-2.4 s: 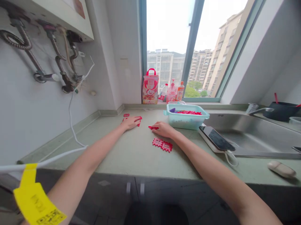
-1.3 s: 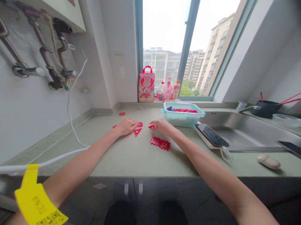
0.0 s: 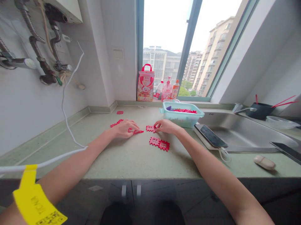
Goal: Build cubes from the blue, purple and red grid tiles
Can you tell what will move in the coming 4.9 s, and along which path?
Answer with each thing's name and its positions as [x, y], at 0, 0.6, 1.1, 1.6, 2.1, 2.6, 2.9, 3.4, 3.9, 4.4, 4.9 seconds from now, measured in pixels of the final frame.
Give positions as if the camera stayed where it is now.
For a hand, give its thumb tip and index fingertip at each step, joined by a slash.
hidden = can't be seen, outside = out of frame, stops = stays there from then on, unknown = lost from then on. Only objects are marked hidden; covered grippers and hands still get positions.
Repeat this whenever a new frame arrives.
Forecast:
red grid tile: [150, 129] [152, 129] [153, 129] [151, 128] [150, 128] [149, 129] [149, 127] [153, 112] [187, 106] [185, 109] hidden
red grid tile: [138, 132] [138, 128] [141, 131] [143, 129] [143, 130] [142, 129] [142, 127] [145, 113] [181, 107] hidden hidden
left hand: [135, 132]/[142, 132] [140, 129]/[141, 131] [141, 131]/[142, 131] [141, 131]/[143, 128] [140, 130]/[143, 127] [137, 129]/[137, 129] [137, 127]/[137, 127] [133, 117]/[133, 116] [124, 116]/[123, 117] [117, 116]/[118, 117] [129, 124]/[126, 124]
right hand: [156, 131]/[154, 127] [157, 131]/[156, 126] [160, 129]/[153, 127] [148, 130]/[146, 128] [147, 131]/[145, 130] [155, 129]/[153, 129] [155, 126]/[153, 127] [160, 111]/[160, 111] [192, 103]/[193, 103] [190, 104]/[190, 104] [153, 145]/[153, 136]

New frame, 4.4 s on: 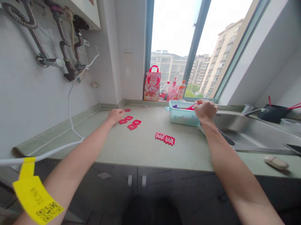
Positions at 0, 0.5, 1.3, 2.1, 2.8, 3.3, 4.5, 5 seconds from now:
red grid tile: [160, 136] [160, 136] [152, 128] [151, 128] [159, 133] [156, 120] [152, 128] [152, 128]
red grid tile: [169, 140] [169, 140] [162, 132] hidden hidden hidden hidden hidden
red grid tile: [132, 127] [132, 127] [148, 125] [144, 124] [149, 129] [151, 129] hidden hidden
red grid tile: [128, 118] [130, 117] hidden [134, 129] hidden hidden [135, 127] [135, 127]
left hand: [126, 112]/[126, 113] [136, 120]/[133, 120] [144, 126]/[146, 126] [144, 125]/[143, 122] [147, 133]/[150, 124] [150, 133]/[153, 127] unknown
right hand: [197, 102]/[197, 103] [159, 139]/[160, 132] [153, 126]/[153, 122] [150, 133]/[147, 129] [157, 136]/[159, 128] [157, 125]/[156, 120] [154, 128]/[149, 118] [151, 129]/[147, 120]

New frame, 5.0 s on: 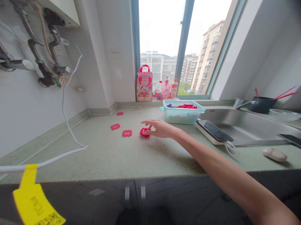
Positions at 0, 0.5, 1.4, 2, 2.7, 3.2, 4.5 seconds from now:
red grid tile: [145, 132] [145, 132] [146, 131] [147, 131] [147, 131] [150, 126] [151, 121]
red grid tile: [127, 133] [127, 133] [127, 133] [127, 134] [139, 127] stops
red grid tile: [115, 127] [115, 127] [117, 127] [127, 132] [139, 125] [140, 125] hidden
red grid tile: [120, 114] [120, 114] [120, 114] [120, 114] [120, 114] [123, 114] [140, 126]
right hand: [146, 133]/[141, 124] [145, 134]/[143, 125] [146, 136]/[146, 130] [148, 136]/[147, 130] [146, 135]/[148, 129] [150, 131]/[149, 126] [151, 126]/[150, 121]

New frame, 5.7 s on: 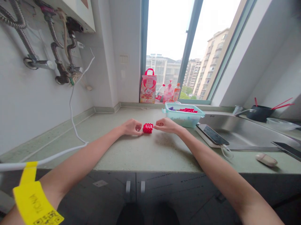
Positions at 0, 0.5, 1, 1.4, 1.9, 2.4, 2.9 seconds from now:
left hand: [142, 133]/[138, 132] [146, 132]/[141, 132] [146, 133]/[140, 132] [142, 128]/[133, 129] [139, 123]/[132, 129] [138, 121]/[131, 128] [137, 120]/[131, 128]
right hand: [155, 128]/[158, 130] [154, 132]/[155, 133] [156, 132]/[154, 132] [151, 127]/[148, 119] [149, 134]/[147, 117] [148, 133]/[144, 125] [154, 127]/[148, 120]

